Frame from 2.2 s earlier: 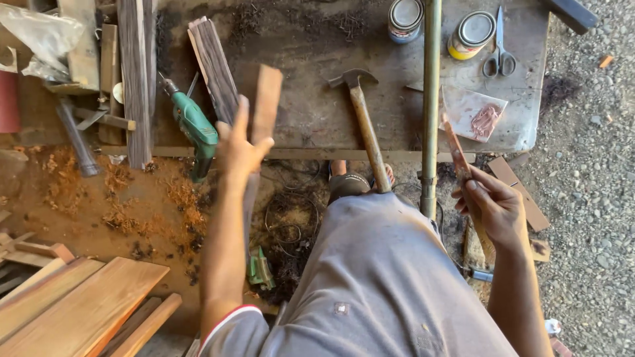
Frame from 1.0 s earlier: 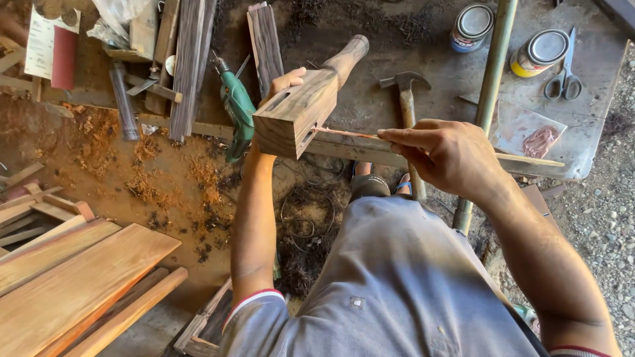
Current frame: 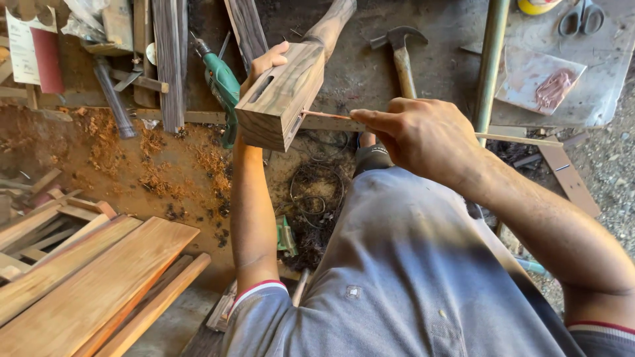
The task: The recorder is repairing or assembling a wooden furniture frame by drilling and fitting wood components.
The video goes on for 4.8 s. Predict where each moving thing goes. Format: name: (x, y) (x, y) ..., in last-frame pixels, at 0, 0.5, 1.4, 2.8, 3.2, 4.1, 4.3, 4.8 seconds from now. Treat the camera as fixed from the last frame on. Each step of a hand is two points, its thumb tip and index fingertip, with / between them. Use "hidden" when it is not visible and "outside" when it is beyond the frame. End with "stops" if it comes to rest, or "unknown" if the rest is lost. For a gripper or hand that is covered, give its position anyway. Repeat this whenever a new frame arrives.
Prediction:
turned wooden leg with mortises: (296, 77) (295, 78) (300, 73) (308, 76) (309, 81) (311, 78) (309, 80) (277, 85)
thin wooden glue stick: (427, 128) (437, 151) (458, 153) (451, 142) (455, 154) (458, 155) (458, 170) (444, 163)
left hand: (293, 83)/(283, 61) (295, 85)/(282, 62) (291, 76)/(285, 55) (305, 87)/(293, 60) (312, 93)/(299, 68) (314, 85)/(301, 60) (315, 95)/(296, 64) (269, 86)/(259, 68)
right hand: (372, 138)/(353, 114) (380, 160)/(349, 132) (412, 159)/(393, 143) (406, 150)/(389, 128) (404, 159)/(386, 141) (397, 151)/(380, 130) (394, 165)/(371, 143) (443, 178)/(431, 155)

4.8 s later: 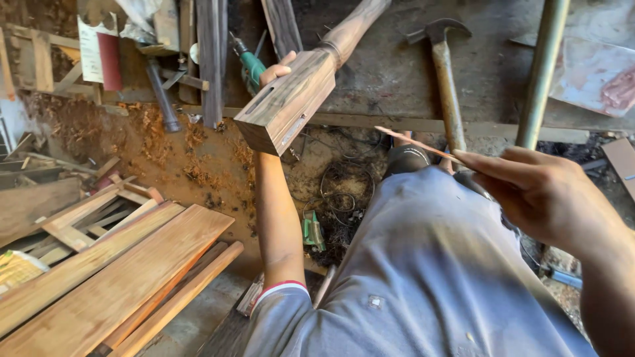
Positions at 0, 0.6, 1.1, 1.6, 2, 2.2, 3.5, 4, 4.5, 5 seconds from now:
turned wooden leg with mortises: (306, 81) (306, 84) (351, 88) (314, 70) (318, 71) (313, 71) (379, 49) (376, 52) (366, 41) (374, 50)
thin wooden glue stick: (476, 167) outside outside outside outside outside outside stops
dark wooden rail with tenons: (282, 26) (282, 26) (282, 26) (282, 26) (282, 26) (282, 26) (292, 37) (281, 10) outside outside
left hand: (298, 82)/(289, 65) (308, 80)/(314, 58) (344, 99)/(330, 84) (349, 68)/(334, 51) (322, 80)/(303, 59) (316, 77)/(298, 60) (286, 46)/(300, 26) (284, 22)/outside outside outside
right hand: (475, 183)/(463, 157) outside outside outside outside outside (385, 109)/(403, 95) (378, 116)/(400, 104) (369, 108)/(388, 66) (370, 119)/(386, 93)

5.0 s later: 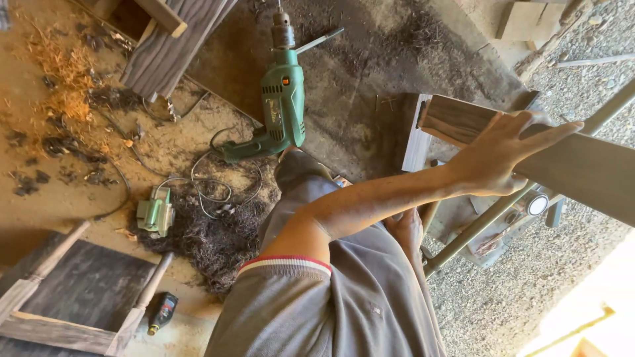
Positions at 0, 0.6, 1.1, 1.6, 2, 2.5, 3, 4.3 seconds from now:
turned wooden leg with mortises: (415, 157) (409, 158) (410, 152) (413, 156) (415, 156) (419, 150) (422, 167) (449, 186)
dark wooden rail with tenons: (531, 154) (521, 144) (509, 119) (511, 133) (511, 137) (515, 132) (523, 133) (464, 85)
left hand: (535, 186)/(581, 124) (528, 176)/(560, 113) (526, 151)/(536, 85) (548, 165)/(547, 101) (540, 168)/(540, 104) (528, 165)/(534, 100) (391, 115)/(378, 64) (413, 128)/(436, 92)
right hand: (384, 212)/(405, 197) (382, 212)/(408, 192) (383, 214)/(408, 192) (384, 212)/(407, 189) (385, 211)/(408, 190) (386, 211)/(411, 189) (389, 213)/(423, 190) (394, 229)/(425, 206)

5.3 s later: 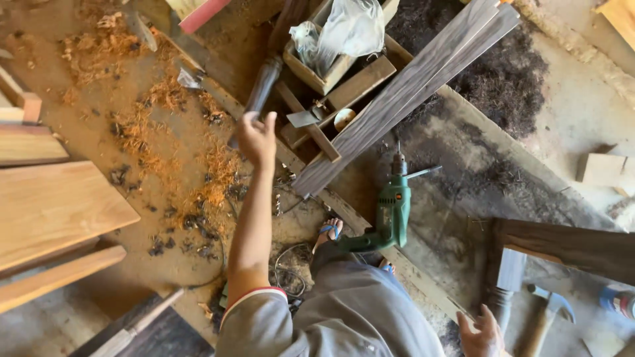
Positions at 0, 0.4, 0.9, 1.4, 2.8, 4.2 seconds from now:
dark wooden rail with tenons: (575, 250) (575, 250) (575, 250) (575, 250) (617, 250) outside
turned wooden leg with mortises: (268, 74) (271, 55) (328, 53) outside outside outside
left hand: (276, 116)/(261, 116) (265, 113)/(252, 112) (308, 180)/(306, 171) outside outside outside
right hand: (461, 313)/(490, 306) (415, 311)/(429, 301) (449, 249)/(478, 224) outside outside outside

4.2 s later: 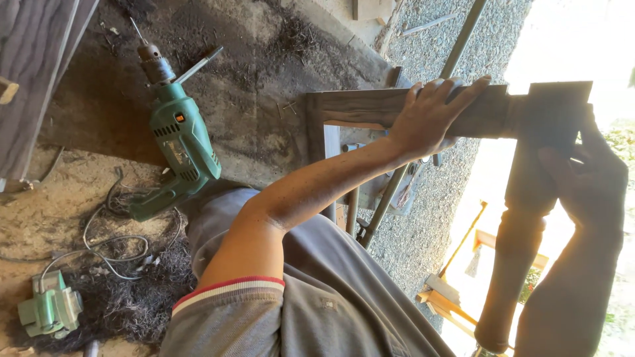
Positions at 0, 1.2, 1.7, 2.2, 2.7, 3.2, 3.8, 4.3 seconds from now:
turned wooden leg with mortises: (329, 149) (329, 149) (329, 149) (329, 149) (329, 149) (329, 149) (329, 149) (329, 168)
dark wooden rail with tenons: (427, 109) (420, 108) (422, 113) (422, 113) (422, 113) (422, 113) (422, 113) (385, 98)
turned wooden leg with mortises: (531, 198) (514, 208) (509, 211) (507, 201) (512, 205) (516, 209) (512, 216) hidden
left hand: (459, 141)/(485, 82) (478, 138)/(488, 62) (535, 95)/(542, 54) (525, 90)/(540, 41) (521, 89)/(541, 48) (546, 86)/(565, 50) (497, 76)/(506, 48) (331, 165)/(307, 157)
right hand: (541, 156)/(582, 108) (520, 164)/(564, 118) (501, 160)/(544, 101) (492, 162)/(545, 109) (494, 157)/(547, 109) (491, 170)/(528, 126) (493, 152)/(549, 107) unknown

